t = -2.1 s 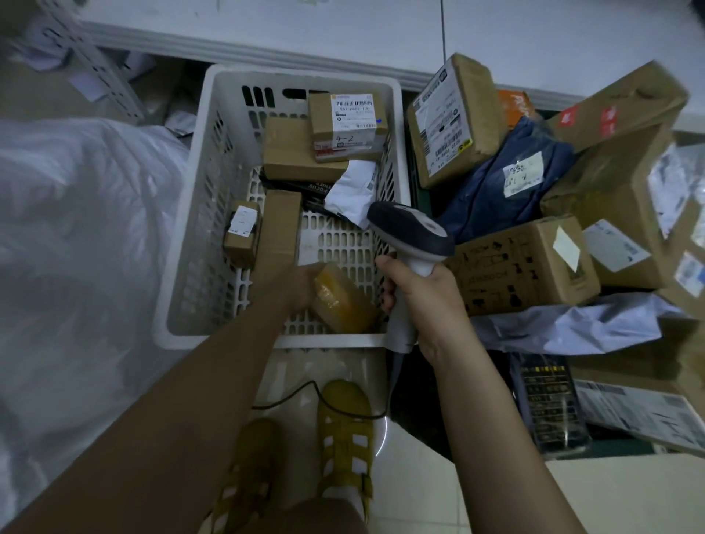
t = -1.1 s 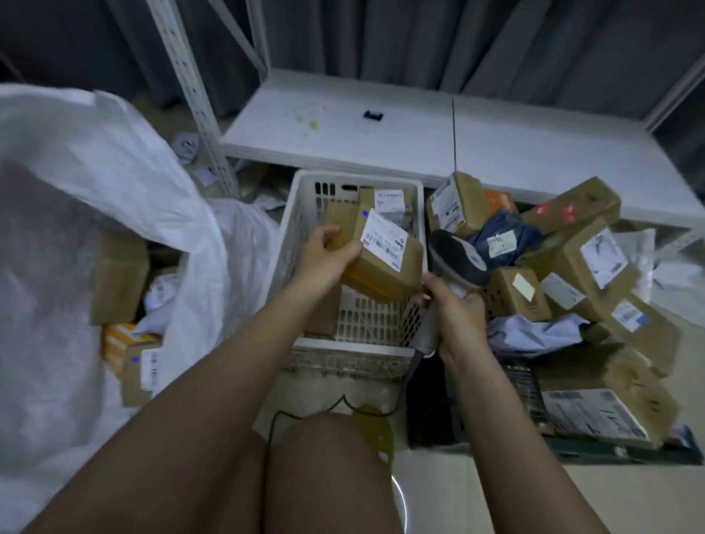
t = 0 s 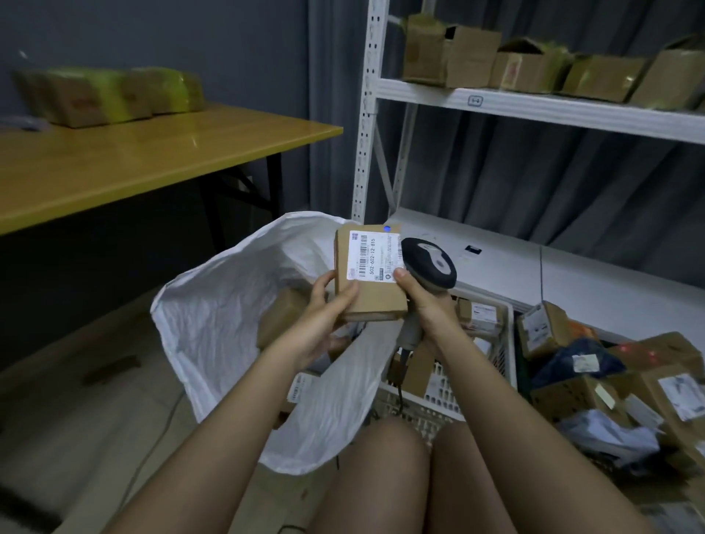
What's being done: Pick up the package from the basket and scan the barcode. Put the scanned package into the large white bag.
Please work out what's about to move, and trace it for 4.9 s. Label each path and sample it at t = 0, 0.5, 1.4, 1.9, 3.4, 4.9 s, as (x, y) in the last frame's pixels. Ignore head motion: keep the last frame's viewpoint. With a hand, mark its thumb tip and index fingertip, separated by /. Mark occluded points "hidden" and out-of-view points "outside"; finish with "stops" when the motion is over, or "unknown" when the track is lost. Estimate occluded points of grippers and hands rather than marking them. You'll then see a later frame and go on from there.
handheld barcode scanner: (425, 280) (381, 305) (398, 316) (420, 306) (478, 337) (549, 325)
cardboard box with yellow tape: (370, 272) (316, 293) (315, 298) (285, 337) hidden (310, 340)
small cardboard box with black tape and blue-marked label: hidden hidden hidden hidden (413, 349) (459, 357)
left hand: (358, 288)/(342, 273) (303, 306)/(291, 273) (299, 313)/(285, 280) (281, 348)/(257, 345) (430, 358)/(412, 351) (447, 330)/(440, 306)
right hand: (392, 272)/(399, 268) (377, 328)/(383, 295) (386, 341)/(395, 332) (403, 322)/(413, 321) (464, 336)/(470, 342) (514, 322)/(529, 315)

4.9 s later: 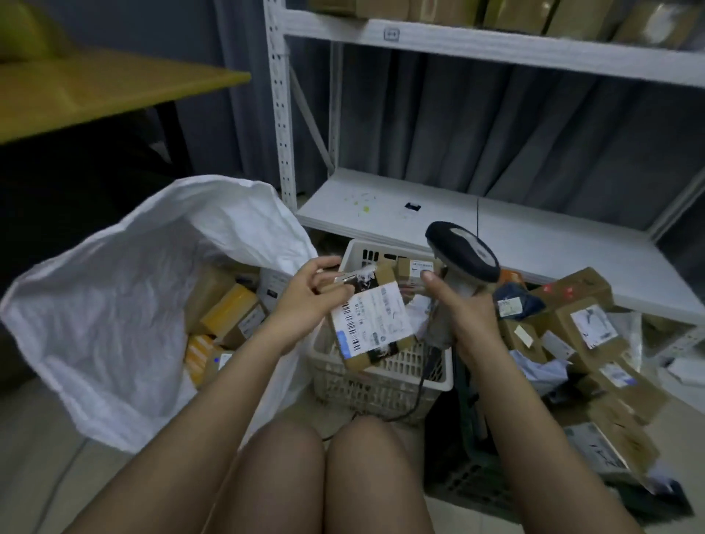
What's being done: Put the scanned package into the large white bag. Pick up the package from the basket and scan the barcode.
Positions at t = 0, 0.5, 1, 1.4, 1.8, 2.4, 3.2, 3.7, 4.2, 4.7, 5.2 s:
handheld barcode scanner: (457, 271) (371, 254) (313, 274) (299, 297) (312, 291) (349, 285) (402, 314) (455, 291) (431, 280) (431, 285) (434, 286)
small cardboard box with black tape and blue-marked label: (370, 316) (294, 276) (229, 268) (228, 260) (232, 260) (179, 327) hidden hidden hidden hidden hidden
left hand: (351, 289)/(345, 263) (274, 299)/(255, 285) (210, 288)/(190, 266) (212, 280)/(190, 255) (214, 281)/(188, 254) (176, 335)/(161, 334) (293, 262)/(297, 252) (412, 270)/(406, 264) (414, 277)/(406, 262) (409, 286)/(400, 260) (404, 292)/(377, 266)
right hand: (421, 272)/(439, 262) (327, 254)/(348, 254) (297, 290)/(304, 276) (271, 329)/(291, 328) (285, 318)/(301, 327) (327, 296)/(340, 312) (385, 321)/(394, 332) (437, 293)/(441, 301) (416, 279)/(421, 284) (418, 283)/(423, 288) (415, 286)/(423, 287)

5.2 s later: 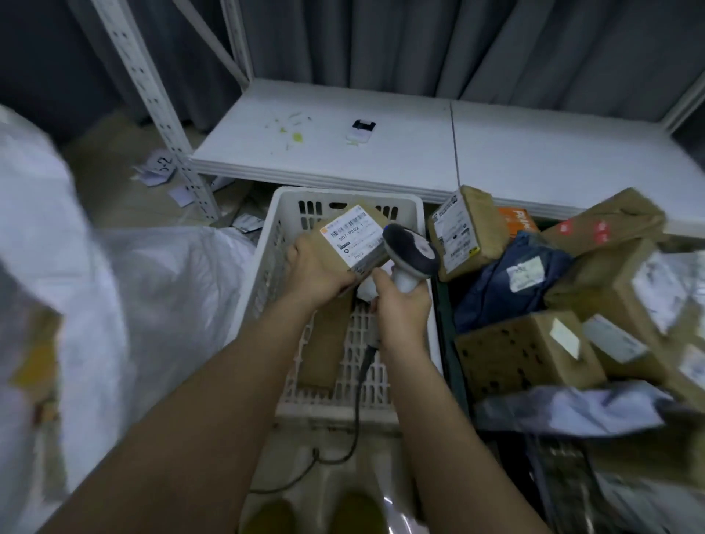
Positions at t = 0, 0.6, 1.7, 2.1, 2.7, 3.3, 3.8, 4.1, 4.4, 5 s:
handheld barcode scanner: (407, 268) hidden hidden hidden (222, 307) (317, 341) (317, 255) (318, 254) (318, 267) (299, 269)
cardboard box with white label and orange logo: (351, 239) hidden hidden outside (42, 338) hidden hidden hidden hidden hidden
white plastic mailer: (370, 286) (370, 286) (370, 286) (370, 286) (370, 286) (370, 286) (370, 286) (381, 265) (389, 258) (392, 294)

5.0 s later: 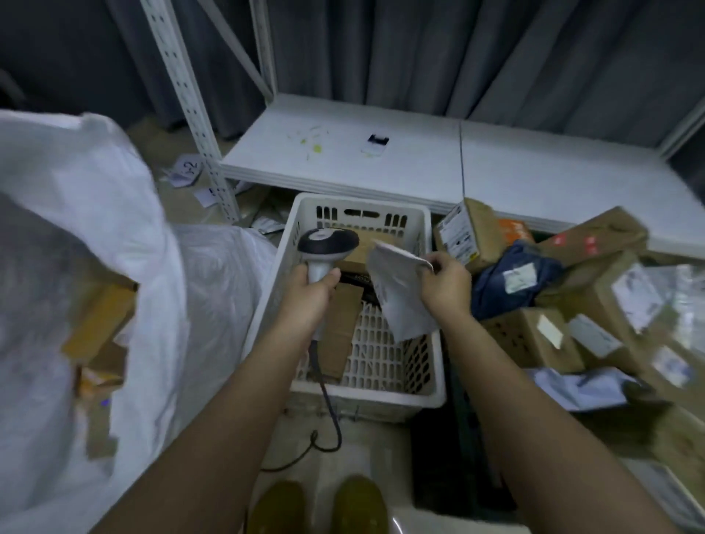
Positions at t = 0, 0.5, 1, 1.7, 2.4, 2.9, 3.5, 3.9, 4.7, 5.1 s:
handheld barcode scanner: (324, 260) (213, 290) hidden (167, 338) (303, 342) (303, 344) (304, 345) (300, 346) (315, 359) (316, 362)
white plastic mailer: (401, 288) (466, 301) (343, 392) (387, 414) (377, 392) (362, 404) (356, 393) (382, 406) (406, 391) (409, 360)
left hand: (337, 268)/(334, 269) (237, 330)/(237, 286) unknown
right hand: (425, 267)/(415, 268) (595, 288)/(543, 271) unknown

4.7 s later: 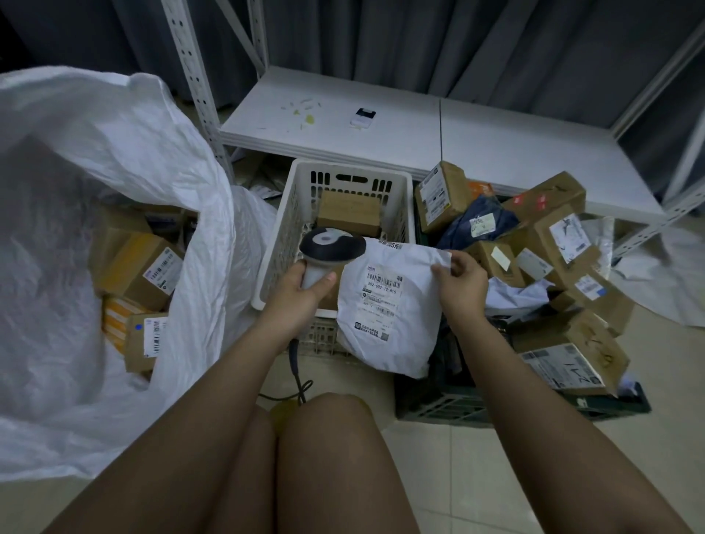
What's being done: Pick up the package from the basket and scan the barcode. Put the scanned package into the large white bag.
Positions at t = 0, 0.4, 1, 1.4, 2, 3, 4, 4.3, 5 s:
handheld barcode scanner: (327, 261) (327, 265) (338, 276) (337, 274) (227, 229) outside (315, 205) (330, 193) (319, 202)
white plastic mailer: (390, 305) (393, 279) (397, 278) (395, 278) (363, 220) (143, 246) (116, 276) stops
left hand: (332, 270)/(330, 265) (331, 276)/(328, 263) (341, 290)/(343, 286) (341, 288)/(344, 275) (236, 255)/(235, 233) outside (319, 220)/(310, 196) (336, 202)/(331, 199) (324, 205)/(323, 203)
right hand: (438, 264)/(440, 255) (444, 235)/(440, 229) (448, 239)/(447, 231) (448, 240)/(446, 233) (412, 141)/(399, 135) (112, 209)/(103, 196) (389, 223)/(381, 220) (372, 224)/(369, 223) (350, 215)/(377, 215)

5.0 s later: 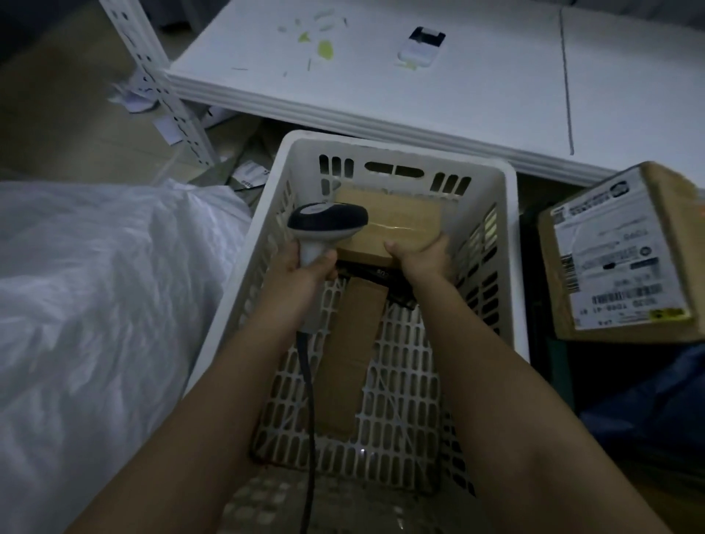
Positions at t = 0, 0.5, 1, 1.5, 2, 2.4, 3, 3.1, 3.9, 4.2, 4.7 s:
handheld barcode scanner: (323, 239) (310, 277) hidden hidden outside hidden hidden hidden hidden hidden hidden
flat cardboard box with long shipping label: (388, 226) (386, 277) outside outside outside outside outside outside outside outside hidden
left hand: (332, 247)/(331, 239) (338, 292)/(330, 284) unknown
right hand: (388, 240)/(435, 235) (362, 291)/(402, 267) outside outside outside outside outside outside outside outside unknown

